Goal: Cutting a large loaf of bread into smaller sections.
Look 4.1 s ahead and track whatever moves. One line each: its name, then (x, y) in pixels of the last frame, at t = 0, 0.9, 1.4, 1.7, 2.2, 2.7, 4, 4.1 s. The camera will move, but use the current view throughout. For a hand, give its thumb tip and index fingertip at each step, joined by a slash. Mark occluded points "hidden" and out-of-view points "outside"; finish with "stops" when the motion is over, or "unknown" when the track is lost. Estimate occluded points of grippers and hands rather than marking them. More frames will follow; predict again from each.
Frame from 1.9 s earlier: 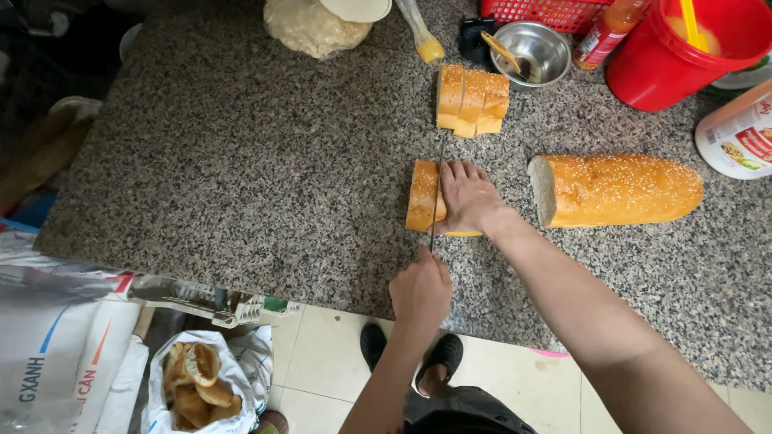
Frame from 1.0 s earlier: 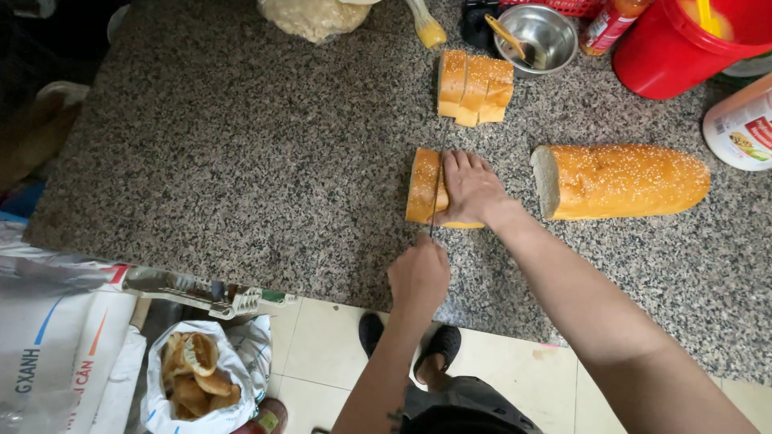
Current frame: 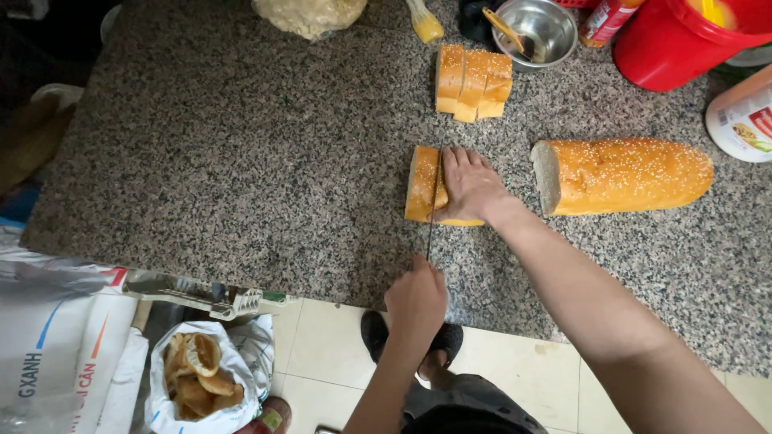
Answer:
left hand: (433, 270)/(417, 259) (439, 255)/(425, 247) (435, 255)/(419, 248) (434, 252)/(421, 247) (433, 259)/(418, 253) (431, 272)/(416, 264) (428, 272)/(415, 264) (431, 255)/(415, 247)

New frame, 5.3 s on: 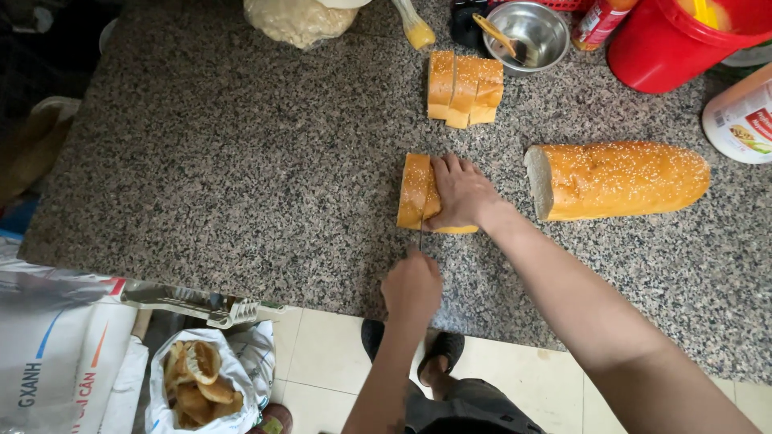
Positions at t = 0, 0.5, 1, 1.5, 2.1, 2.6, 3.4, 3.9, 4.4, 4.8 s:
long bread knife with black handle: (421, 223) (421, 222) (419, 234) (417, 245) (420, 222) (418, 240) (417, 249) (414, 289) (410, 306) (393, 351)
left hand: (425, 255)/(417, 259) (427, 255)/(411, 247) (422, 268)/(406, 258) (419, 279)/(406, 273) (422, 252)/(417, 258) (429, 270)/(419, 279) (425, 281)/(414, 284) (416, 337)/(409, 339) (411, 353)/(404, 358) (397, 372)/(386, 373)
right hand: (426, 231)/(436, 164) (426, 232)/(436, 163) (424, 237)/(436, 164) (424, 237)/(436, 164) (427, 236)/(431, 159) (428, 234)/(433, 161) (428, 234)/(433, 161) (431, 233)/(434, 161) (429, 234)/(433, 159) (456, 252)/(477, 163)

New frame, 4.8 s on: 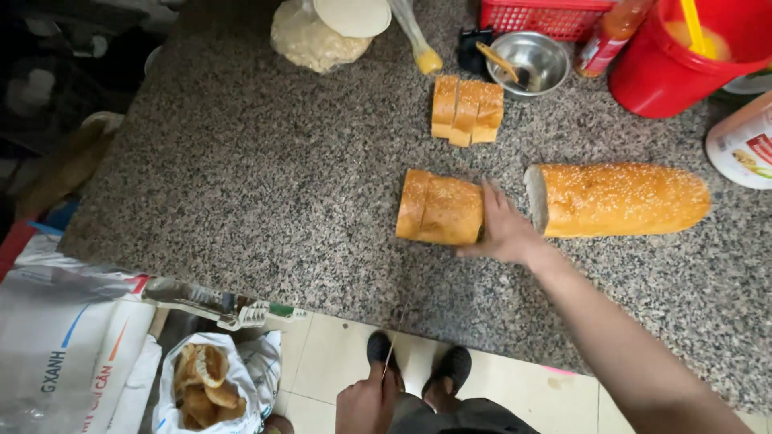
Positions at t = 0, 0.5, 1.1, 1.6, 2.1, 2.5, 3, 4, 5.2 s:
long bread knife with black handle: (390, 356) (441, 234) (449, 215) (452, 218) (451, 222) (452, 218) (453, 217) (449, 234) (447, 241)
left hand: (391, 376)/(381, 376) (442, 266)/(436, 279) (444, 262)/(434, 269) (450, 264)/(437, 258) (450, 264)/(437, 258) (451, 263)/(438, 259) (450, 263)/(439, 259) (450, 271)/(437, 263) (449, 273)/(435, 268)
right hand: (455, 260)/(481, 176) (472, 270)/(504, 195) (452, 253)/(461, 174) (451, 249)/(465, 180) (447, 250)/(467, 177) (466, 262)/(498, 191) (442, 250)/(462, 176) (442, 247)/(464, 175) (442, 243)/(464, 175)

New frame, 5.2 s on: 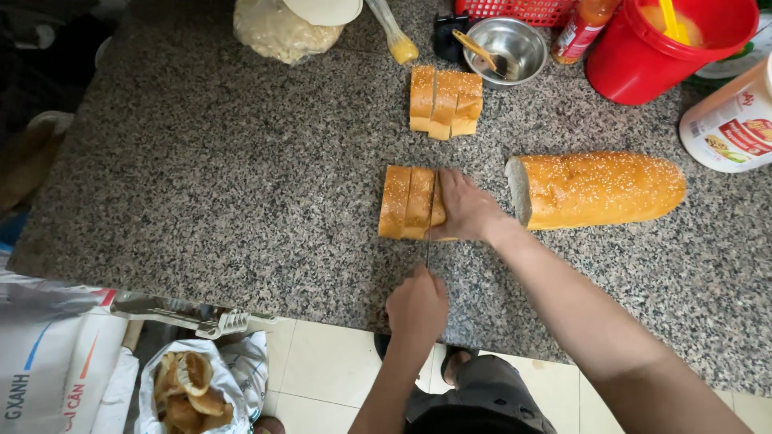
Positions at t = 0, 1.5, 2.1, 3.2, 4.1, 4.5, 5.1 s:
long bread knife with black handle: (428, 241) (426, 257) (427, 237) (424, 248) (424, 234) (423, 236) (423, 267)
left hand: (433, 274)/(419, 269) (432, 297)/(425, 302) (431, 269)/(416, 264) (430, 284)/(419, 285) (430, 263)/(424, 275) (429, 267)/(422, 274) (430, 307)/(423, 316)

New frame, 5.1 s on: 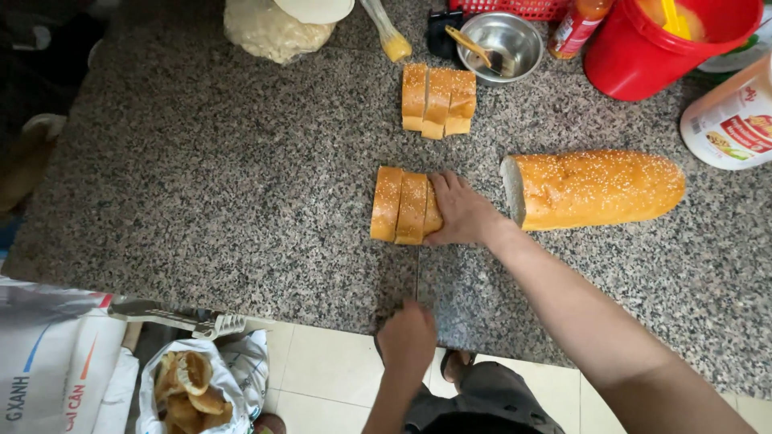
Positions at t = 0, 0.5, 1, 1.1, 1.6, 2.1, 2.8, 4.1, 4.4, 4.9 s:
long bread knife with black handle: (417, 270) (417, 281) (420, 270) (421, 265) (420, 305) (422, 339) (433, 331) (469, 292) stops
short sesame bread section: (411, 206) (412, 207) (410, 208) (411, 207) (409, 210) (404, 213) (430, 218) (420, 216) (426, 224) (426, 231)
left hand: (424, 311)/(418, 319) (426, 323)/(418, 331) (425, 306)/(421, 319) (430, 301)/(421, 306) (427, 350)/(421, 356) (438, 390)/(435, 396) (395, 363)/(395, 344) (409, 163)/(400, 177) (414, 174)/(409, 183) (411, 186)/(407, 188)
right hand: (428, 248)/(431, 173) (427, 249)/(430, 174) (427, 253)/(429, 175) (427, 251)/(429, 174) (427, 254)/(428, 180) (424, 254)/(418, 182) (521, 251)/(531, 242) (458, 245)/(431, 249) (449, 256)/(422, 258) (443, 261)/(423, 267)

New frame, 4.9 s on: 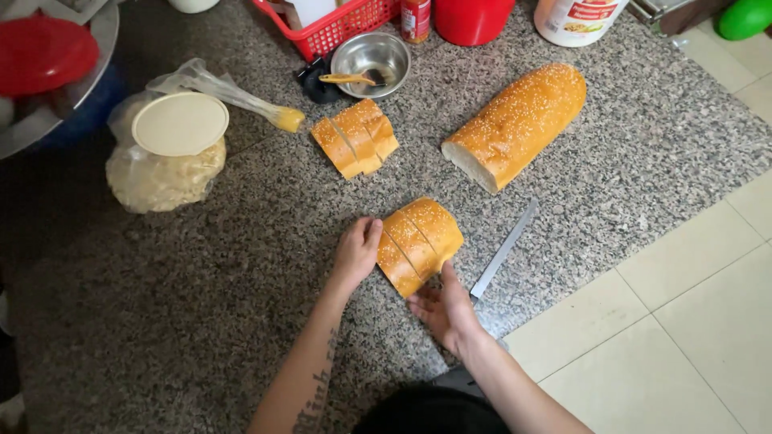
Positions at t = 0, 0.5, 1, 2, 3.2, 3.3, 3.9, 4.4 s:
long bread knife with black handle: (491, 270) (491, 270) (491, 270) (491, 270) (467, 266) (465, 263) (400, 289) (368, 282)
short sesame bread section: (417, 246) (418, 246) (399, 247) (275, 179) (265, 168) stops
large sesame half loaf: (516, 127) (516, 127) (516, 127) (516, 127) (516, 127) (516, 127) (513, 108) (480, 153)
left hand: (381, 221)/(376, 223) (428, 192)/(405, 200) (407, 200)/(387, 198) (276, 124)/(272, 138) (469, 304)/(453, 282) (452, 310)/(448, 283) (405, 352)/(383, 341) (388, 343)/(377, 338)
right hand: (449, 260)/(434, 275) (451, 243)/(442, 264) (425, 245)/(400, 253) (302, 172)/(303, 195) (564, 108)/(540, 123) (561, 101)/(536, 129) (555, 74)/(515, 93) (518, 129)/(483, 142)

